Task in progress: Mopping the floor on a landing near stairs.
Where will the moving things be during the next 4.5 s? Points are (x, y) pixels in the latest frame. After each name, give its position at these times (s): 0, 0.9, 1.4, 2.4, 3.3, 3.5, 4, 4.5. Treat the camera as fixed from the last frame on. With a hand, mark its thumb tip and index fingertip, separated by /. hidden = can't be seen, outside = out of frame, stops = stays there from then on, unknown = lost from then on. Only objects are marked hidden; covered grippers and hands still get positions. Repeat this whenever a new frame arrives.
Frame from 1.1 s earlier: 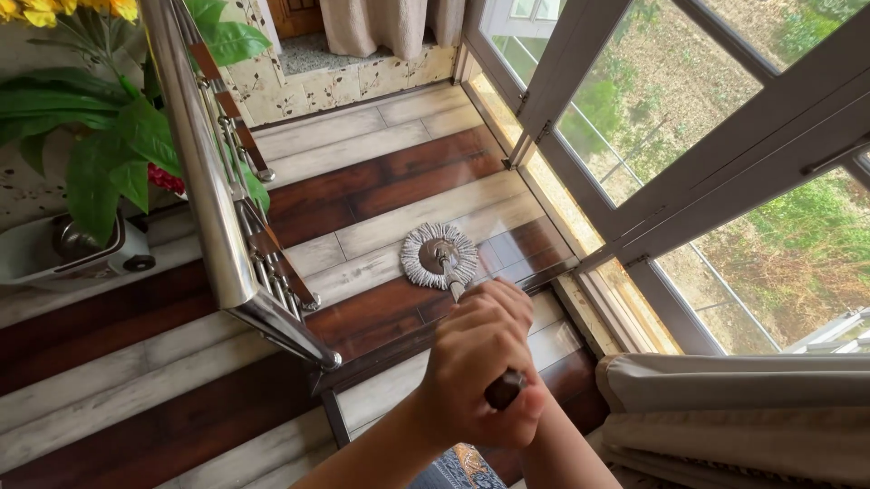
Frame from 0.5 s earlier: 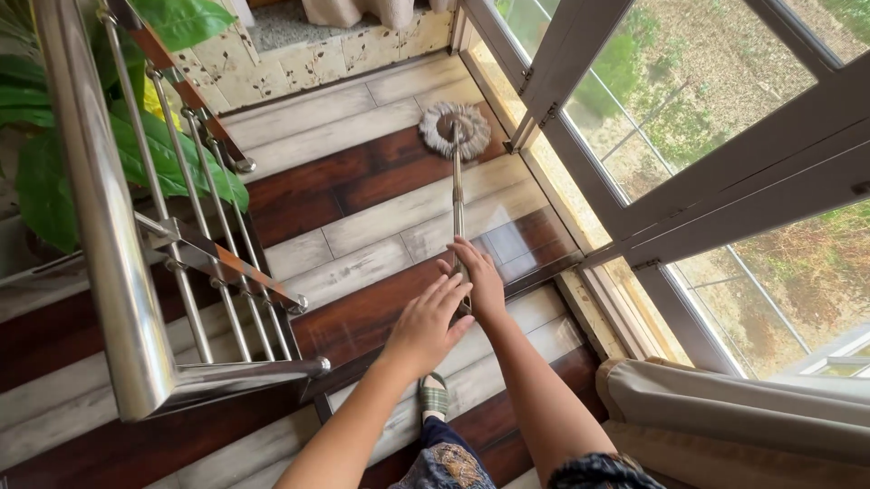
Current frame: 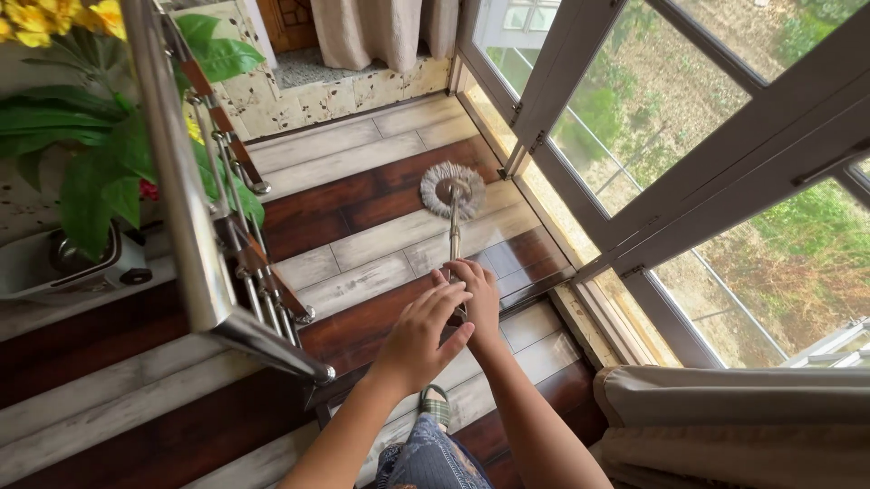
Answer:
spin mop with metal handle: (454, 234) (417, 262) (464, 212) (311, 378) outside outside (312, 387) (444, 299)
left hand: (472, 330)/(467, 295) (389, 336)/(368, 323) (452, 292)/(447, 279) (285, 483)/(276, 465) outside outside outside (348, 426)/(372, 373)
right hand: (437, 276)/(446, 264) (373, 291)/(383, 301) (435, 256)/(441, 259) (314, 411)/(320, 399) outside outside (291, 415)/(292, 429) (410, 325)/(414, 327)

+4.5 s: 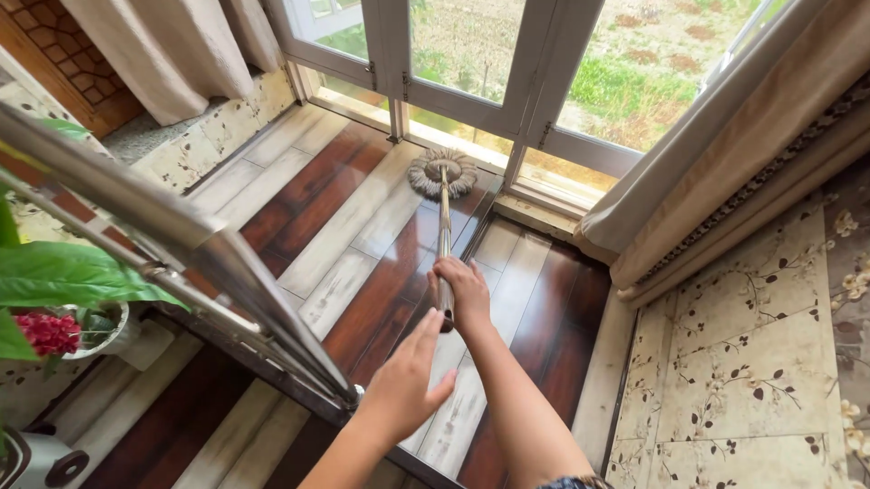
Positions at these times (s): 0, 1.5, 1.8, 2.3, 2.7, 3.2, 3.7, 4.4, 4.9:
spin mop with metal handle: (444, 228) (447, 375) outside outside outside outside (470, 414) (438, 475) (411, 457)
left hand: (455, 375)/(439, 314) outside outside outside unknown
right hand: (431, 273)/(435, 274) (435, 417)/(446, 418) outside outside outside outside (461, 441)/(472, 409) outside outside

